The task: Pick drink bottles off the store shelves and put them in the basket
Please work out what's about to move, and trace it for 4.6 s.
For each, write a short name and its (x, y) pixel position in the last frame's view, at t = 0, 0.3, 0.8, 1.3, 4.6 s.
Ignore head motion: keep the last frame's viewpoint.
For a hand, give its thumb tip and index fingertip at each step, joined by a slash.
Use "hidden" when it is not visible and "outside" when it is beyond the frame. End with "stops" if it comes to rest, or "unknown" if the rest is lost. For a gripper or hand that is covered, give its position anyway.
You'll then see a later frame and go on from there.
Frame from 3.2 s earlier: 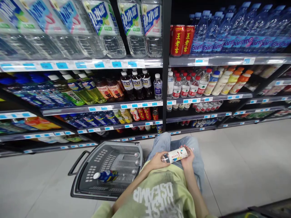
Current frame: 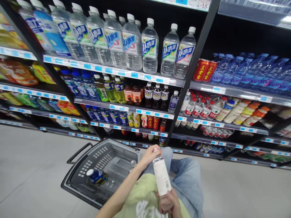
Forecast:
clear bottle with white label: (162, 178) (157, 185) (162, 188) (141, 174) hidden
left hand: (162, 151)/(159, 152) (147, 168)/(143, 172) (142, 183)/(144, 176) (123, 177)/(124, 172) unknown

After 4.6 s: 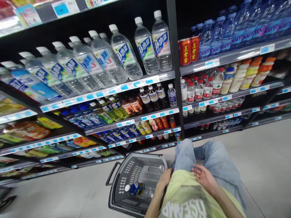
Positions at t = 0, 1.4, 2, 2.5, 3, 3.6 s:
right hand: (196, 166)/(196, 165) (201, 164)/(199, 165) (197, 164)/(197, 166) (194, 162)/(197, 169) stops

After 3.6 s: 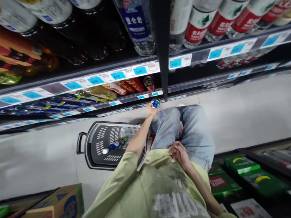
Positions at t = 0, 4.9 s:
blue coconut drink bottle with white cap: (156, 104) (172, 152)
left hand: (155, 109)/(153, 106) (190, 156)/(182, 139)
right hand: (174, 144)/(174, 145) (174, 145)/(167, 147)

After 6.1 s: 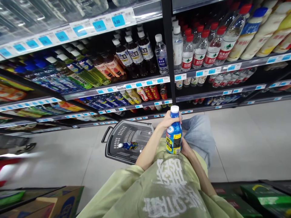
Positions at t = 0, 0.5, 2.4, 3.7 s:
blue coconut drink bottle with white cap: (174, 134) (170, 131) (171, 135) (127, 143)
left hand: (182, 120)/(178, 116) (172, 114)/(170, 111) (179, 134)/(170, 131) (124, 138)/(121, 142)

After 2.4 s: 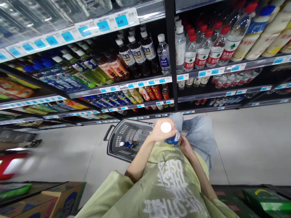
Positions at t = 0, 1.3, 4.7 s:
blue coconut drink bottle with white cap: (172, 136) (128, 136) hidden
left hand: (180, 134)/(171, 131) (125, 137)/(122, 140) unknown

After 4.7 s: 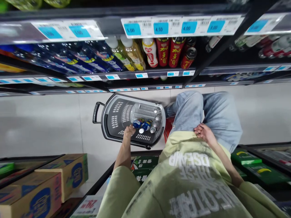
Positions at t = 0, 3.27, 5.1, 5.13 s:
clear bottle with white label: (214, 42) hidden (221, 55) (221, 55)
right hand: (197, 123)/(199, 126) (203, 119)/(198, 122) unknown

